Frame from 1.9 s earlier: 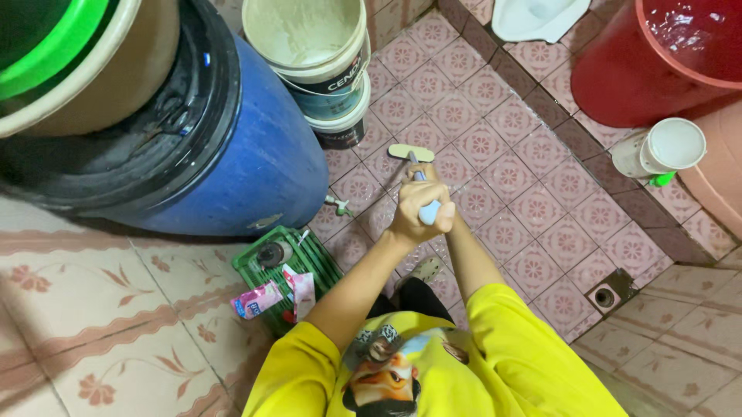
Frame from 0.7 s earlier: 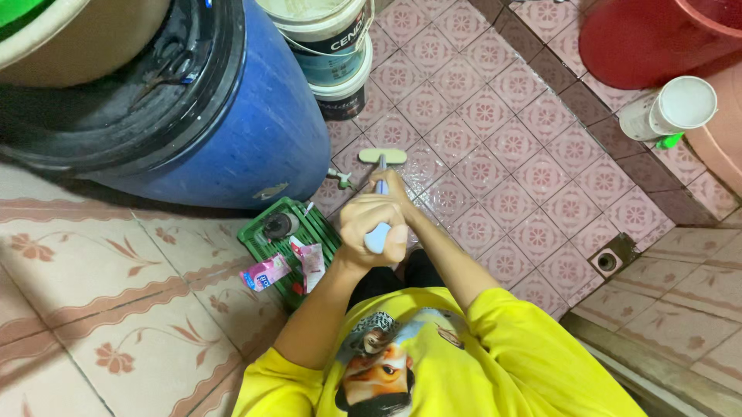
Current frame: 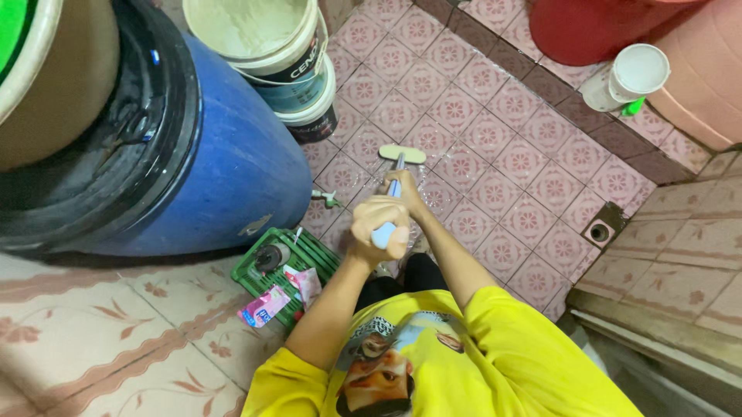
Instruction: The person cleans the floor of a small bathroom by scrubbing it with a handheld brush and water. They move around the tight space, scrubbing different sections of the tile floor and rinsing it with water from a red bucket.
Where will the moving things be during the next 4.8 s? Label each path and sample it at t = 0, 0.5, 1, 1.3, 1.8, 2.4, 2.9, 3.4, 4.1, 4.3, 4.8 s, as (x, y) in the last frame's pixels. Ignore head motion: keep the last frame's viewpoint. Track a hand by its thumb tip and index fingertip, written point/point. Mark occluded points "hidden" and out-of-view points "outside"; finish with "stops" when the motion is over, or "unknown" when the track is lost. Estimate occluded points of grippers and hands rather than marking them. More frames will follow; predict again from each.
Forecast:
long-handled floor scrub brush with cream head and blue handle: (395, 185) (429, 166) (475, 132) (489, 110) (514, 89) (557, 102) (597, 89) (664, 55) outside outside outside
left hand: (408, 228)/(396, 231) (453, 193)/(438, 198) (520, 150)/(500, 153) (516, 93)/(499, 104) (544, 92)/(523, 100) (629, 114)/(607, 118) (696, 40)/(667, 58) outside/(713, 30) outside outside outside
right hand: (383, 193)/(393, 191) (407, 175)/(417, 179) (455, 145)/(456, 153) (459, 130)/(460, 134) (487, 121)/(488, 119) (522, 135)/(523, 138) (558, 105)/(560, 113) (606, 82)/(608, 90) (678, 22)/(677, 31) outside/(674, 9) outside

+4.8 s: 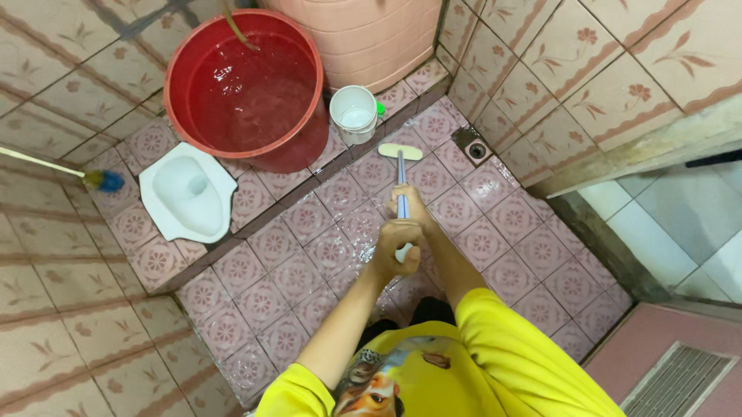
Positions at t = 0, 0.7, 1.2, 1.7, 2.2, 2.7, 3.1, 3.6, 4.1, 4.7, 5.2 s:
long-handled floor scrub brush with cream head and blue handle: (402, 197) (397, 146) (414, 82) (380, 74) (351, 145) (344, 185) (342, 214) (366, 245) (358, 266) (366, 301) (345, 320)
left hand: (422, 246)/(411, 248) (392, 157)/(386, 170) (417, 66)/(410, 83) (373, 72)/(373, 75) (320, 157)/(319, 157) (315, 199)/(316, 197) (304, 248)/(303, 243) (309, 260)/(305, 255) (310, 285)/(304, 269) (302, 316)/(304, 300) (292, 338)/(296, 322)
right hand: (390, 199)/(398, 203) (387, 162)/(395, 159) (399, 115)/(404, 105) (377, 101)/(384, 97) (356, 155)/(363, 156) (354, 191)/(359, 195) (343, 228)/(347, 232) (363, 240)/(362, 246) (365, 256)/(363, 263) (366, 280)/(361, 287) (345, 300)/(338, 308)

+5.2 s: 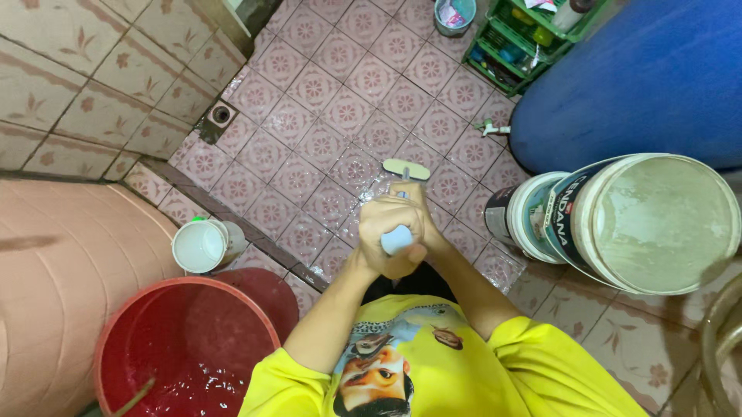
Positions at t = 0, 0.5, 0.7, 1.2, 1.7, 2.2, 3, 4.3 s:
long-handled floor scrub brush with cream head and blue handle: (403, 192) (422, 189) (434, 181) (437, 195) (451, 182) (447, 142) (412, 96) (390, 59)
left hand: (422, 232)/(405, 236) (452, 239)/(436, 241) (462, 232)/(449, 231) (461, 245)/(453, 245) (488, 226)/(474, 226) (479, 194)/(471, 192) (412, 130)/(406, 131) (417, 87)/(400, 84)
right hand: (394, 205)/(404, 210) (410, 208)/(418, 212) (421, 182)/(428, 187) (424, 192)/(431, 195) (435, 183)/(441, 183) (433, 172)/(437, 167) (396, 122)/(405, 111) (376, 86)/(387, 82)

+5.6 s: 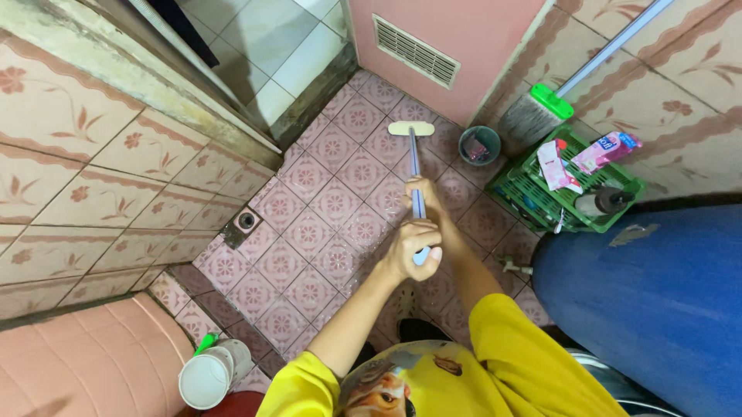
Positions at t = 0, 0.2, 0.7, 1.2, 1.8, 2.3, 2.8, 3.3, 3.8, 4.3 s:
long-handled floor scrub brush with cream head and blue handle: (417, 195) (411, 214) (383, 197) (367, 226) (346, 246) (354, 264) (377, 270) (386, 274) (371, 265) (389, 245)
left hand: (439, 253)/(427, 252) (438, 270)/(421, 270) (404, 246)/(395, 247) (366, 291)/(361, 279) (321, 318)/(319, 301) (326, 326)/(325, 319) (343, 338)/(340, 331) (358, 337)/(353, 333) (372, 334)/(367, 330) (412, 313)/(399, 314)
right hand: (405, 200)/(416, 199) (402, 217)/(408, 211) (372, 201)/(388, 197) (360, 245)/(379, 243) (341, 254)/(356, 256) (352, 261)/(364, 266) (378, 259)/(384, 262) (382, 265)/(388, 272) (375, 261)/(384, 267) (385, 243)/(396, 244)

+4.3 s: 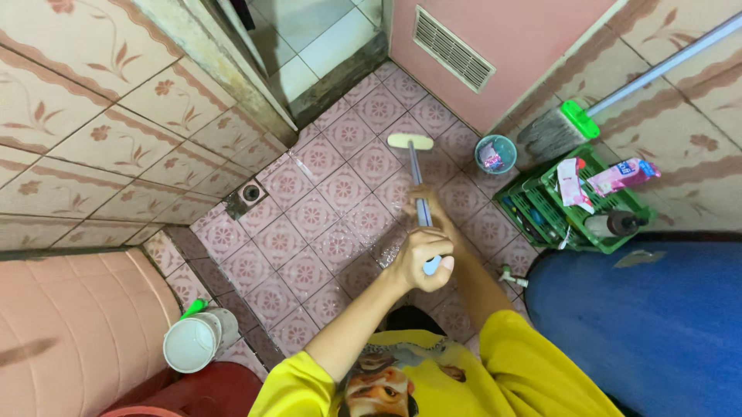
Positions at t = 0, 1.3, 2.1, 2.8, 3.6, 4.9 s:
long-handled floor scrub brush with cream head and blue handle: (421, 203) (419, 127) (424, 107) (442, 113) (444, 130) (347, 197)
left hand: (450, 260)/(437, 260) (481, 139)/(468, 146) (490, 115)/(469, 124) (502, 115)/(488, 124) (493, 143)/(483, 154) (392, 200)/(387, 212)
right hand: (408, 207)/(419, 208) (404, 148)/(417, 140) (411, 137)/(422, 125) (429, 149)/(441, 138) (421, 148)/(430, 140) (347, 209)/(354, 203)

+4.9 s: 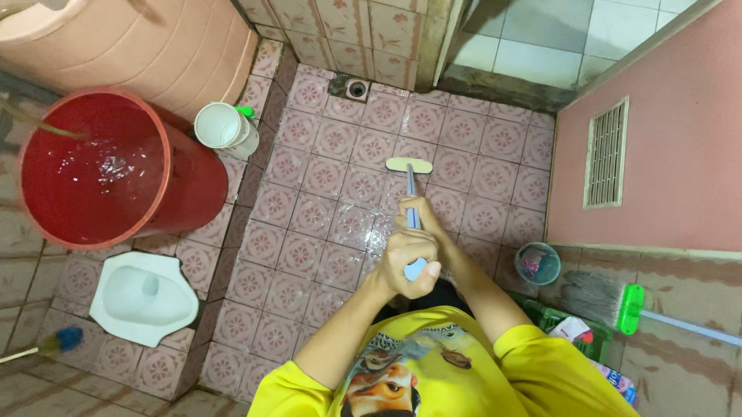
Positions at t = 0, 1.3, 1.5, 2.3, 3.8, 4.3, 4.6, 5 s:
long-handled floor scrub brush with cream head and blue handle: (413, 213) (434, 188) (455, 180) (384, 191) (380, 181) (406, 189) (408, 187) (425, 182)
left hand: (434, 266)/(422, 266) (449, 239)/(440, 237) (461, 230)/(452, 229) (406, 236)/(395, 238) (394, 222)/(386, 225) (411, 222)/(403, 227) (417, 224)/(410, 225) (438, 223)/(427, 225)
right hand: (403, 211)/(411, 214) (421, 194)/(434, 196) (445, 185)/(457, 188) (374, 197)/(386, 196) (375, 192)/(382, 191) (403, 181)/(410, 190) (404, 192)/(409, 187) (415, 177)/(421, 165)

